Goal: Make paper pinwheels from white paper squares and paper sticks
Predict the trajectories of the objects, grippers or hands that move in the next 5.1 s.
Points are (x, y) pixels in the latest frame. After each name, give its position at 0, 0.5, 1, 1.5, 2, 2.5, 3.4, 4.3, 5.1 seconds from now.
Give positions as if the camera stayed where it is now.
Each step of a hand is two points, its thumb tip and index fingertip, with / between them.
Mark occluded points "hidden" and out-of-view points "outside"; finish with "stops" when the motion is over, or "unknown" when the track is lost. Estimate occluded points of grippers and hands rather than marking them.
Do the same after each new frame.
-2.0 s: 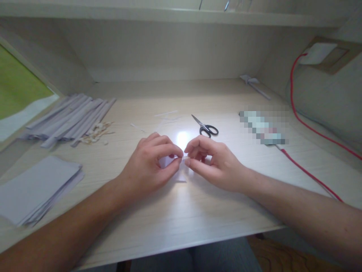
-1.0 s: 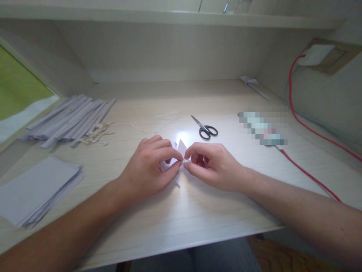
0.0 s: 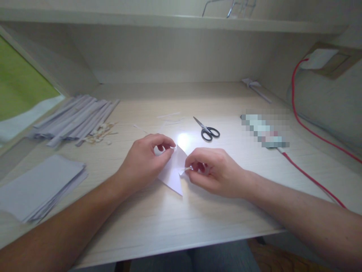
white paper pinwheel: (175, 168) (177, 164) (181, 162) (184, 155) (184, 158) (185, 158) (185, 158) (185, 169) (184, 165)
left hand: (170, 149)/(176, 147) (169, 149)/(176, 148) (173, 153)/(180, 154) (172, 155)/(179, 156) (175, 157)/(181, 157) (175, 159)/(182, 159) (177, 159)/(184, 158) (181, 162)/(186, 165) (180, 160)/(183, 161)
right hand: (192, 171)/(190, 171) (190, 164)/(192, 165) (191, 162)/(193, 163) (191, 156)/(194, 158) (190, 160)/(191, 162) (189, 160)/(190, 162) (189, 161)/(189, 163) (187, 163)/(187, 165) (187, 160)/(188, 163)

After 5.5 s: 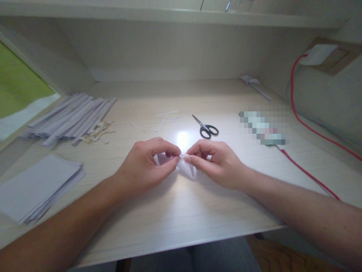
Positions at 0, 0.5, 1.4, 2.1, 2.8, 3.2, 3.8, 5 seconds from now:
right hand: (187, 158)/(188, 162) (189, 162)/(189, 165) (186, 155)/(187, 161) (187, 155)/(189, 162) (187, 157)/(186, 162) (188, 152)/(189, 157) (187, 150)/(195, 166) (188, 157)/(189, 161)

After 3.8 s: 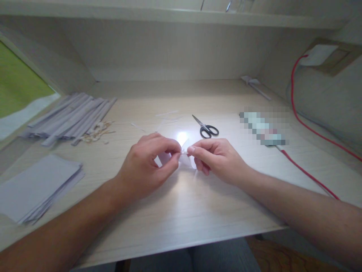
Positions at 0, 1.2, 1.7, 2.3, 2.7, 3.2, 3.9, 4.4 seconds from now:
left hand: (178, 155)/(181, 156) (177, 159)/(181, 160) (178, 158)/(185, 159) (179, 158)/(184, 161) (179, 159)/(184, 161) (172, 143)/(170, 132) (174, 154)/(183, 152) (177, 155)/(186, 154)
right hand: (187, 150)/(195, 167) (188, 158)/(189, 162) (187, 157)/(190, 161) (191, 164)/(190, 161) (189, 163)/(188, 162) (190, 155)/(191, 155) (189, 156)/(191, 157) (189, 158)/(189, 159)

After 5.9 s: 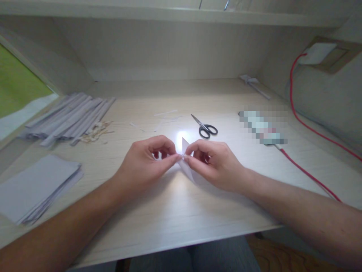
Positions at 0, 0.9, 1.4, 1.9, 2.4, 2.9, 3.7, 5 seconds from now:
white paper pinwheel: (184, 159) (184, 161) (182, 157) (178, 151) (179, 154) (179, 152) (182, 144) (186, 150)
left hand: (180, 156)/(177, 158) (177, 156)/(181, 157) (176, 153)/(180, 154) (176, 152)/(179, 152) (175, 152)/(179, 152) (179, 155)/(181, 156) (179, 149)/(184, 154) (181, 152)/(187, 152)
right hand: (187, 159)/(187, 160) (186, 157)/(186, 158) (186, 156)/(187, 153) (184, 156)/(188, 159) (185, 157)/(188, 160) (184, 156)/(184, 161) (191, 144)/(192, 153) (189, 151)/(195, 165)

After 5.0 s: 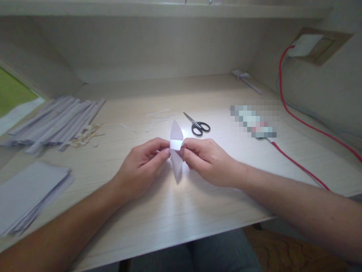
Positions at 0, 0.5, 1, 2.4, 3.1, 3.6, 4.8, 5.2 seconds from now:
white paper pinwheel: (176, 149) (176, 150) (178, 149) (178, 150) (178, 149) (171, 153) (174, 168) (173, 166)
left hand: (172, 151)/(178, 151) (169, 152)/(176, 153) (171, 153)/(174, 156) (169, 153)/(172, 153) (170, 152)/(176, 152) (169, 158)/(171, 158) (178, 167)/(182, 166) (179, 170)/(183, 167)
right hand: (179, 150)/(186, 163) (177, 151)/(189, 164) (180, 150)/(186, 160) (179, 151)/(185, 160) (183, 151)/(181, 151) (187, 134)/(185, 128) (170, 170)/(176, 159) (169, 169)/(173, 154)

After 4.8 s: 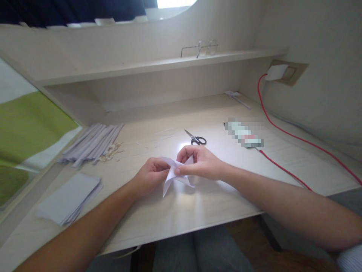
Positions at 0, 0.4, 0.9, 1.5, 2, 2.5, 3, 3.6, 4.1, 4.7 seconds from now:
white paper pinwheel: (177, 173) (176, 172) (175, 159) (176, 162) (177, 162) (178, 163) (180, 159) (179, 159) (179, 160) (182, 152)
rolled white paper stick: hidden hidden hidden hidden hidden hidden hidden hidden (112, 123) (148, 121)
left hand: (179, 172)/(183, 172) (180, 174)/(184, 172) (175, 161)/(178, 161) (174, 163)/(173, 169) (174, 164)/(173, 170) (175, 163)/(176, 167) (170, 164)/(173, 165) (122, 132)/(117, 129) (123, 121)/(120, 118) (149, 126)/(149, 119)
right hand: (174, 174)/(178, 166) (173, 173)/(176, 163) (181, 157)/(182, 158) (179, 162)/(179, 164) (180, 162)/(179, 165) (180, 162)/(181, 164) (179, 162)/(179, 163) (180, 161)/(181, 164) (179, 161)/(179, 162) (182, 155)/(183, 156)

